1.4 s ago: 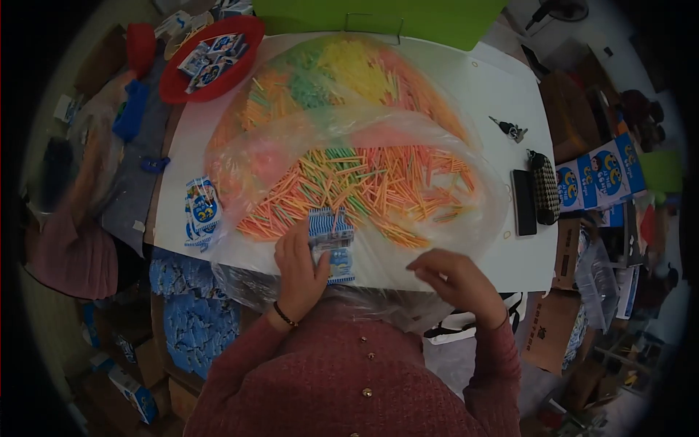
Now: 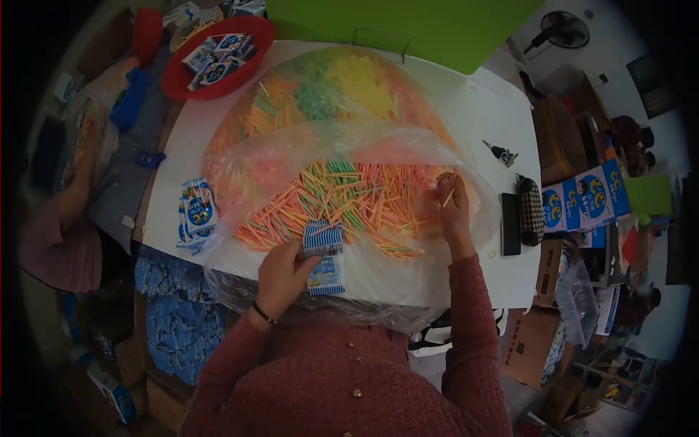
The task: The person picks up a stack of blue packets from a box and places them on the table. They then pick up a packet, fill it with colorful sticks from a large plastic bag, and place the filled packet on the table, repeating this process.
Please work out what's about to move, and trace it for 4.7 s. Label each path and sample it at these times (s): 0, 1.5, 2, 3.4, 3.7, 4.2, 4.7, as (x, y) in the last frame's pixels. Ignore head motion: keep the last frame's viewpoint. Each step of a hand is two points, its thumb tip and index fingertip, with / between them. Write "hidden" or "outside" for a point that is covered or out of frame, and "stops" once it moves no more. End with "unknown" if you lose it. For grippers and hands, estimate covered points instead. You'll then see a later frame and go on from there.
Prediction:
blue and white packet: (323, 240) (325, 232) (330, 234) (348, 230) (349, 224) (192, 210) (198, 204)
bunch of colorful sticks: (446, 191) (428, 192) (435, 197) (359, 221) hidden hidden hidden
left hand: (320, 264)/(298, 262) (313, 221)/(327, 213) (330, 225)/(339, 220) (348, 237)/(359, 220) (352, 238)/(359, 203) (194, 197)/(185, 178) (316, 264)/(292, 260)
right hand: (441, 183)/(435, 183) (425, 193)/(421, 188) (432, 201)/(426, 195) (350, 247)/(349, 211) (369, 228)/(376, 219) (380, 238)/(385, 228) (433, 221)/(433, 217)

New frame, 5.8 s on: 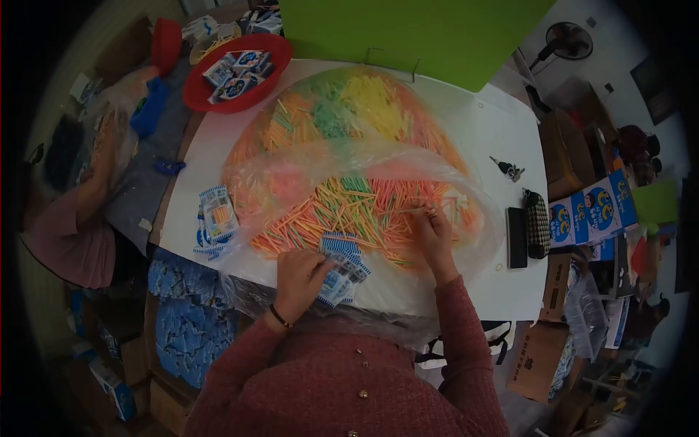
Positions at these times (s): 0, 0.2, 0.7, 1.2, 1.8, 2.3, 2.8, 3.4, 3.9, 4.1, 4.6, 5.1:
blue and white packet: (335, 262) (323, 261) (337, 245) (345, 243) (352, 239) (354, 248) (344, 243) (357, 249) (359, 251) (361, 252) (341, 227) (351, 230)
bunch of colorful sticks: (421, 211) (434, 206) (435, 210) (375, 231) (405, 212) (413, 205) (428, 201) (396, 234) (389, 230) (386, 234) (414, 217) (417, 214)
left hand: (329, 265)/(321, 264) (318, 252)/(316, 249) (329, 242)/(335, 238) (342, 253)/(348, 240) (340, 233)/(351, 227) (342, 239)/(356, 236) (345, 246)/(350, 244) (351, 255)/(358, 244) (351, 261)/(355, 255) (352, 261)/(359, 250) (328, 220)/(343, 215) (345, 234)/(354, 226)
right hand: (416, 213)/(412, 206) (431, 204)/(427, 198) (439, 211)/(431, 207) (378, 227)/(369, 228) (407, 209)/(397, 211) (405, 211)/(406, 205) (425, 205)/(425, 199) (404, 226)/(400, 224) (395, 221)/(390, 222) (390, 229)/(384, 228) (424, 198)/(421, 196) (413, 214)/(410, 211)

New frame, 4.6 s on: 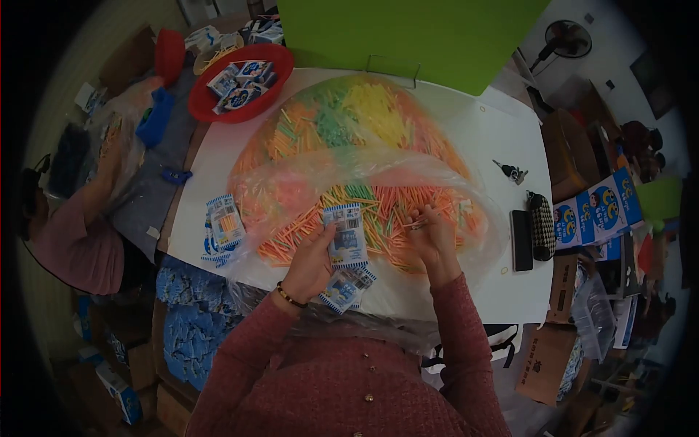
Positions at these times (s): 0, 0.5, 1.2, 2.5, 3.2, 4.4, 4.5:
blue and white packet: (345, 234) (355, 236) (364, 249) (307, 220) (224, 219) stops
blue and white packet: (347, 287) (347, 287) (347, 287) (347, 287) (347, 287) (347, 274) (347, 271)
bunch of colorful sticks: (418, 223) (420, 220) (388, 236) hidden hidden hidden hidden
left hand: (332, 227)/(348, 222) (349, 241)/(358, 232) (358, 256)/(365, 247) (319, 236)/(318, 214) (286, 244)/(271, 230) (330, 268)/(333, 257) (325, 263)/(329, 253)
right hand: (427, 203)/(425, 202) (416, 220)/(414, 216) (385, 239)/(382, 236) (402, 220)/(401, 212) (462, 221)/(462, 216) (440, 225)/(438, 217) (437, 224)/(436, 215)

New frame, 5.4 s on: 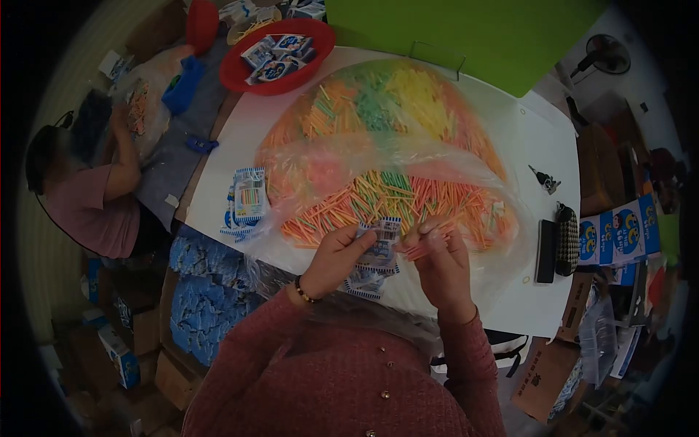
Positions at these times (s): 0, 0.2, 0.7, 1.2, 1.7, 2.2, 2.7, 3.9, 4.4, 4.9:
blue and white packet: (379, 245) (376, 251) (379, 256) (381, 260) (387, 252) (390, 239) (391, 233) (380, 198) (375, 217) (408, 213)
bunch of colorful sticks: (422, 245) (412, 246) (411, 243) (414, 241) (413, 239) (411, 215) (415, 227) hidden hidden hidden
left hand: (373, 239)/(382, 239) (371, 246)/(382, 240) (378, 264)/(385, 252) (379, 266)/(387, 249) (379, 259)/(388, 253) (398, 245)/(408, 231) (404, 241)/(408, 224) (391, 210)/(394, 191) (382, 227)/(390, 211) (409, 224)/(418, 210)
right hand: (435, 233)/(424, 230) (418, 239)/(409, 236) (413, 241)/(406, 238) (423, 230)/(413, 233) (408, 244)/(403, 243) (402, 227)/(393, 210) (421, 224)/(414, 211) (420, 218)/(431, 208) (443, 224)/(452, 205) (424, 221)/(421, 214)

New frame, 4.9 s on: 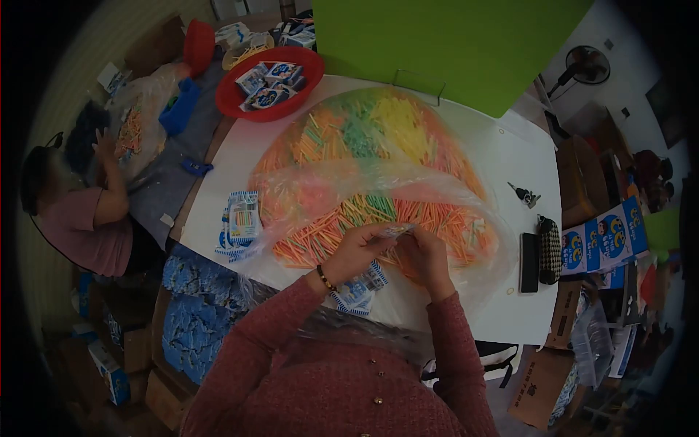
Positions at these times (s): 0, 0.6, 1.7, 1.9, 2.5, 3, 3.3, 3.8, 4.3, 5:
blue and white packet: (391, 232) (373, 246) (375, 253) (384, 242) (363, 241) (366, 243) (361, 242) (353, 246) (239, 213) hidden
left hand: (392, 242)/(401, 229) (378, 256)/(382, 245) (387, 265)/(393, 239) (386, 263)/(388, 229) (369, 248)/(372, 233) (363, 253)/(372, 237) (362, 269)/(369, 228) (350, 270)/(368, 232) (237, 221)/(227, 207) (248, 226)/(236, 228)
right hand: (407, 239)/(404, 233) (400, 239)/(399, 230) (394, 255)/(398, 237) (404, 249)/(411, 244) (451, 241)/(438, 238) (397, 267)/(399, 254) (381, 275)/(385, 259) (399, 270)/(396, 263) (415, 273)/(413, 265) (251, 236)/(257, 221)

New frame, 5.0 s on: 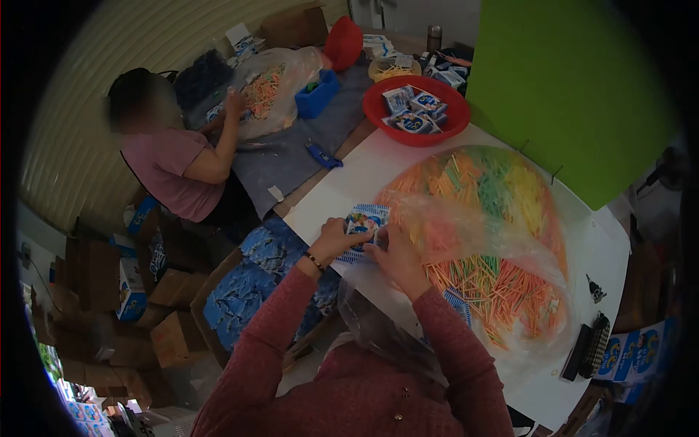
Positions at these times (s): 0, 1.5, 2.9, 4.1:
stack of blue packets: (363, 229) (326, 207) (291, 278) hidden
left hand: (366, 235)/(349, 230) (332, 230)/(313, 190) (296, 287)/(276, 270) (440, 318)/(431, 309)
right hand: (373, 246)/(384, 234) (326, 226)/(335, 188) (362, 306)/(365, 264) (456, 345)/(459, 329)

